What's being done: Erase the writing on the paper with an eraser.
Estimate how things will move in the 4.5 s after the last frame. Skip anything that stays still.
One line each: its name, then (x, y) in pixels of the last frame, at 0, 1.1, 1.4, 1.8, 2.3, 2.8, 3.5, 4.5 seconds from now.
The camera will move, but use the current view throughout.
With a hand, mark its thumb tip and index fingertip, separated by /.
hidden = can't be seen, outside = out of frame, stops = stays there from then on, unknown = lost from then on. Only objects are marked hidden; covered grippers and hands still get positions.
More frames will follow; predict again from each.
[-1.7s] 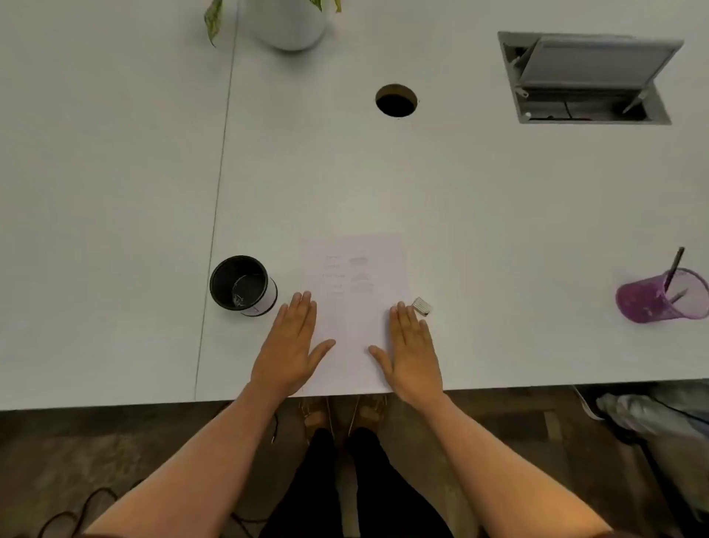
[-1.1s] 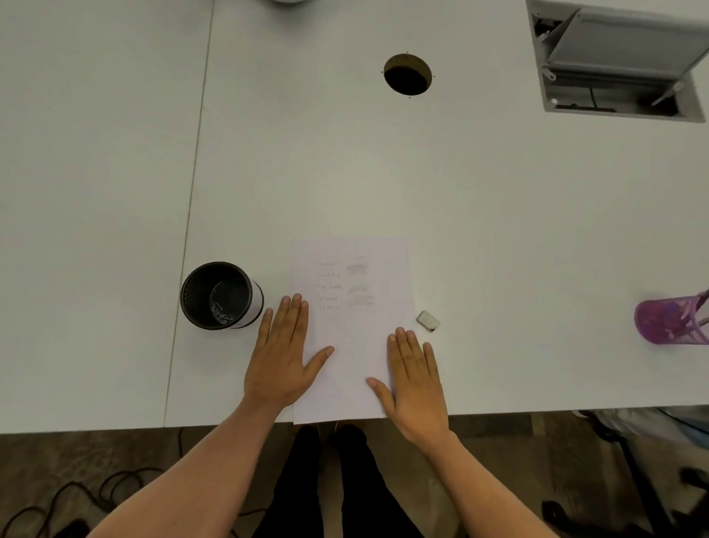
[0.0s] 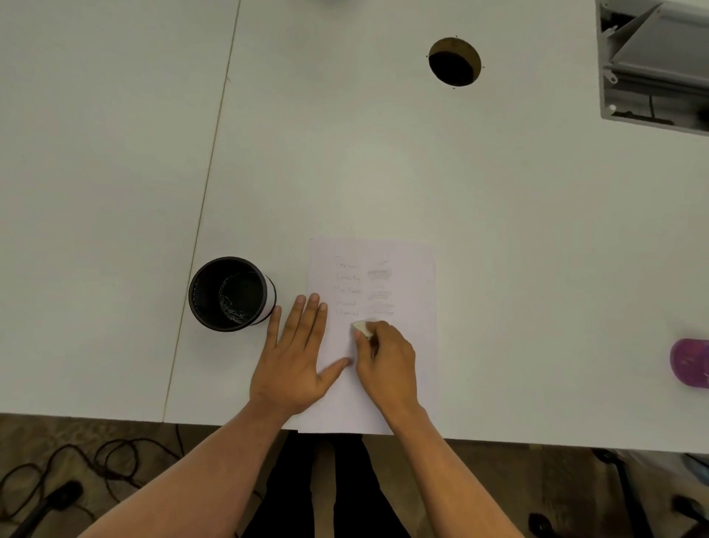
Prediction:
small white eraser: (362, 329) (353, 324) (361, 320) (375, 301) (373, 295) (377, 276) (359, 321) (391, 286)
left hand: (345, 357)/(320, 305) (345, 356)/(317, 306) (345, 352)/(316, 303) (359, 348)/(317, 302) (358, 349)/(318, 302) (358, 350)/(318, 301) (357, 348)/(317, 303) (363, 352)/(318, 301)
right hand: (358, 331)/(363, 330) (350, 326)/(356, 323) (355, 321)/(361, 325) (373, 304)/(380, 311) (373, 297)/(381, 312) (377, 275)/(386, 291) (355, 322)/(365, 339) (388, 284)/(395, 301)

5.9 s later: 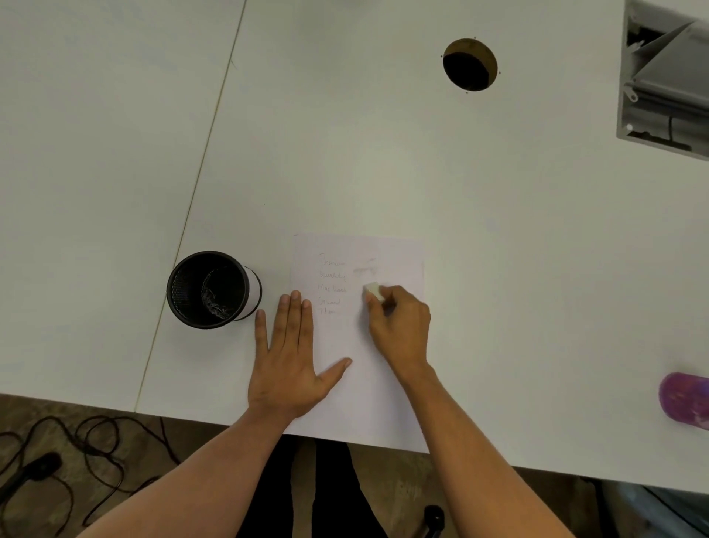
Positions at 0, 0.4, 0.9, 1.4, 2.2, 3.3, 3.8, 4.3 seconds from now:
small white eraser: (374, 292) (386, 296) (369, 318) (363, 329) (366, 320) (328, 313) (331, 326) (339, 312)
right hand: (368, 293)/(375, 305) (385, 297)/(390, 307) (366, 321)/(373, 334) (358, 333)/(365, 339) (359, 318)/(365, 325) (327, 312)/(332, 331) (329, 325)/(334, 341) (335, 312)/(340, 327)

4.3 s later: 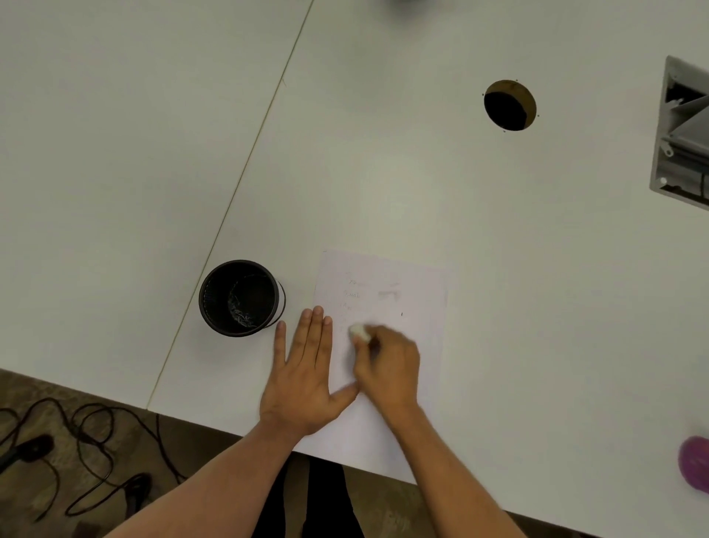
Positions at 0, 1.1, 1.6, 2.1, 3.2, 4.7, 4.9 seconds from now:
small white eraser: (360, 333) (352, 299) (349, 306) (345, 321) (350, 329) (356, 286) (349, 300)
right hand: (356, 333)/(359, 348) (350, 299)/(355, 301) (347, 308)/(351, 311) (355, 332)/(351, 321) (353, 340)/(354, 332) (358, 298)/(362, 295) (350, 307)/(355, 306)

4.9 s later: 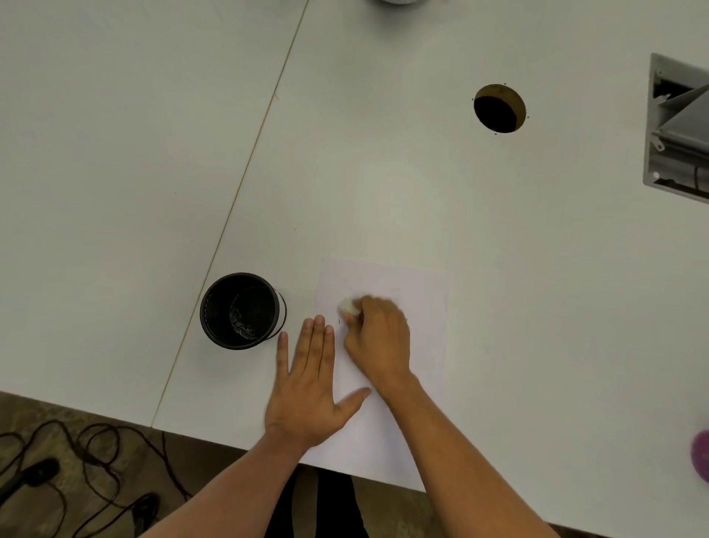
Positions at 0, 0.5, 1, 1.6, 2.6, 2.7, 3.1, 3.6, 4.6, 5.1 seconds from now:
small white eraser: (350, 307) (342, 315) (342, 320) (366, 297) (381, 278) (378, 293) (373, 284) (356, 301) (340, 307) (356, 315)
right hand: (351, 314)/(356, 313) (340, 322)/(348, 321) (341, 322)/(346, 321) (364, 300)/(370, 303) (383, 281)/(387, 286) (375, 293)/(379, 304) (373, 285)/(376, 289) (357, 303)/(362, 307) (342, 311)/(346, 308) (356, 318)/(361, 319)

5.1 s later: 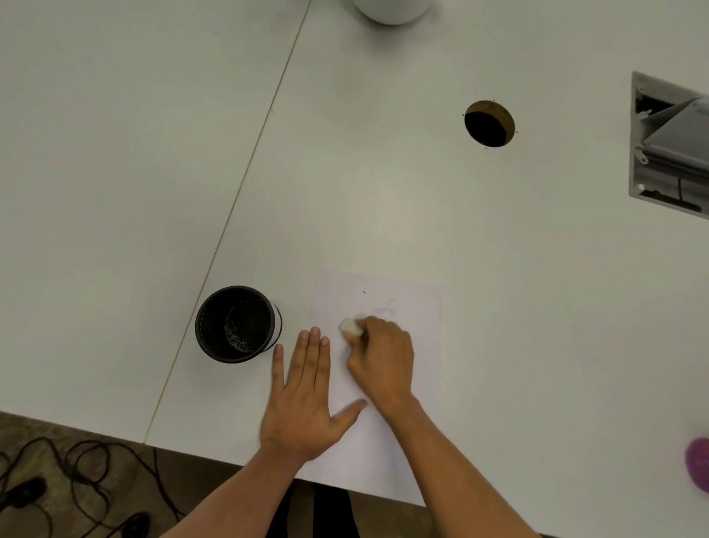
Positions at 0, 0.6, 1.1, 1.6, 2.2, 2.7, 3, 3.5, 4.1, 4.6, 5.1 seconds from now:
small white eraser: (351, 327) (391, 306) (388, 299) (395, 295) (360, 336) (369, 334) (410, 300) (403, 305) (387, 331) (384, 347) (371, 332)
right hand: (351, 330)/(356, 331) (390, 303)/(391, 315) (389, 301)/(392, 312) (397, 296)/(400, 307) (360, 336)/(365, 345) (367, 332)/(373, 343) (408, 294)/(413, 303) (402, 304)/(407, 307) (385, 327)/(392, 337) (381, 346)/(386, 358) (370, 332)/(375, 343)

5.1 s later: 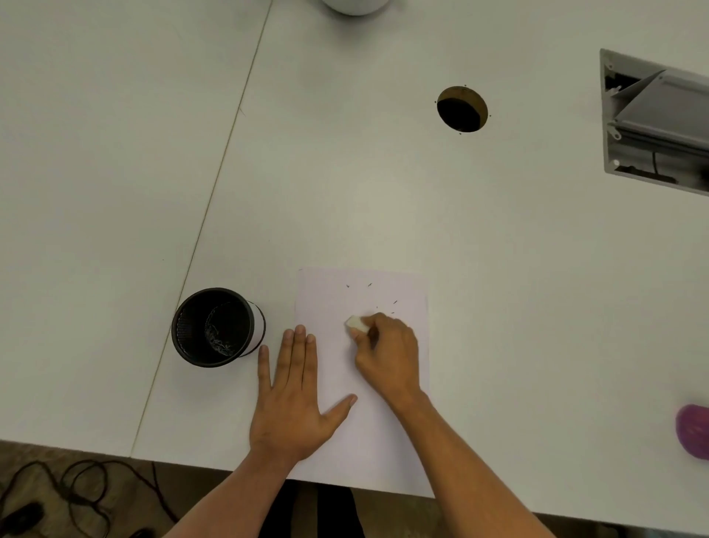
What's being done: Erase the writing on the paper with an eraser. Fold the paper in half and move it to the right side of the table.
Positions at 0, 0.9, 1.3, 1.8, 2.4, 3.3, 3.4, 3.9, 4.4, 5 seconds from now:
small white eraser: (357, 325) (324, 320) (328, 312) (326, 358) (344, 375) (458, 352) stops
sheet of white paper: (360, 375) (360, 375) (360, 375) (360, 375) (360, 375) (360, 375) (360, 375) (352, 408) (347, 432) (353, 458)
left hand: (349, 395)/(308, 339) (351, 396)/(309, 340) (351, 395)/(309, 339) (341, 392)/(307, 341) (344, 390)/(306, 339) (349, 395)/(306, 340) (349, 396)/(307, 340) (338, 435)/(300, 371) (324, 442)/(292, 390) (459, 487)/(429, 392)
right hand: (355, 326)/(362, 337) (321, 320)/(329, 328) (327, 312)/(333, 320) (324, 360)/(329, 362) (342, 375)/(346, 375) (456, 364)/(467, 351) (454, 370)/(477, 352) (401, 464)/(432, 456) (404, 486)/(412, 477) (422, 530)/(426, 511)

